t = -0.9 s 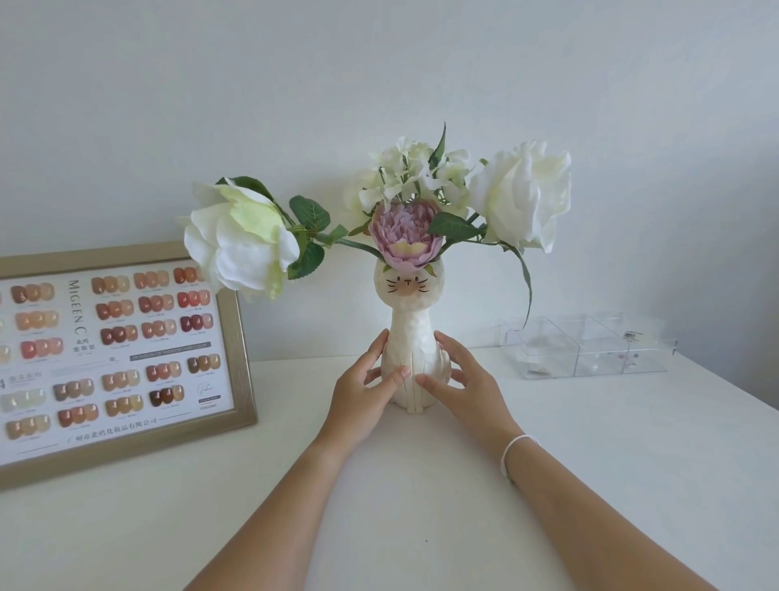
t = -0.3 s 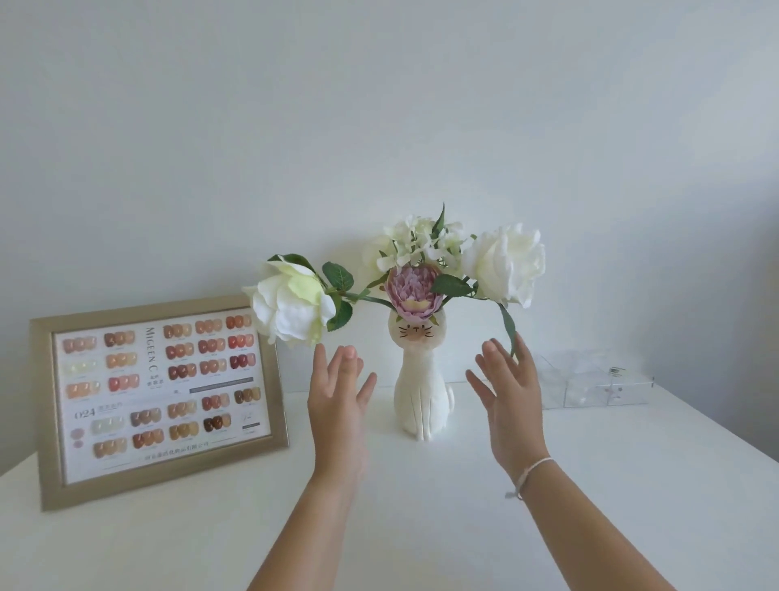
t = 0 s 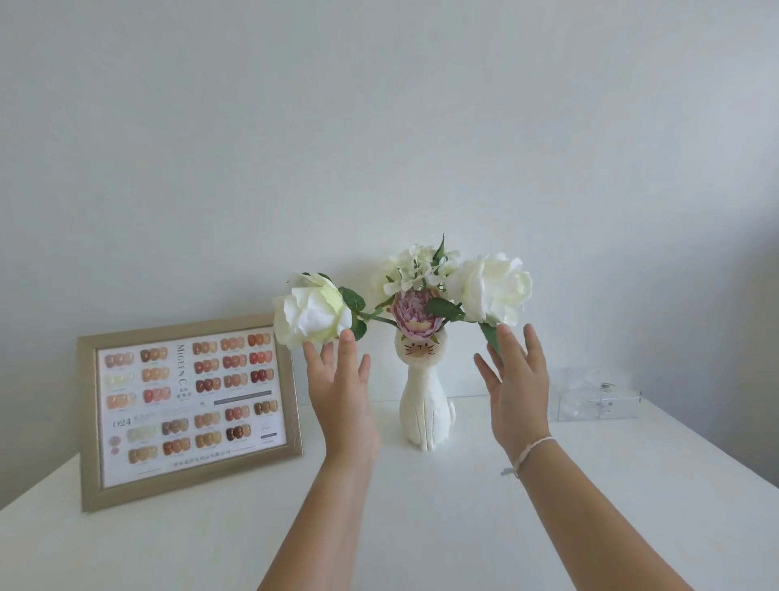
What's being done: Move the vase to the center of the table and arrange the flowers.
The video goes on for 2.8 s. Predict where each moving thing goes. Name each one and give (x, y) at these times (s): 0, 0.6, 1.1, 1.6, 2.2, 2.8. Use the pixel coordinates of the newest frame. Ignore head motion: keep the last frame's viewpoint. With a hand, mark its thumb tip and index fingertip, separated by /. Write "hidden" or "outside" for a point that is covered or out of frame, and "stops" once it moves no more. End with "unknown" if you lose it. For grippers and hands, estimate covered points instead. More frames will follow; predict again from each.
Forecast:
white rose with leafy stem: (313, 313) (309, 311) (353, 297) (365, 298) stops
white rose with leafy stem: (492, 289) (472, 283) (468, 285) (465, 289) (473, 290) (469, 296)
left hand: (346, 334)/(309, 329) (334, 315)/(301, 312) (355, 302)/(335, 283) (398, 323)/(382, 297) (356, 327)/(346, 306) (373, 347)/(363, 318)
right hand: (499, 330)/(524, 322) (474, 308)/(494, 289) (469, 311)/(464, 328) (455, 320)/(456, 337) (492, 320)/(480, 323) (470, 333)/(467, 342)

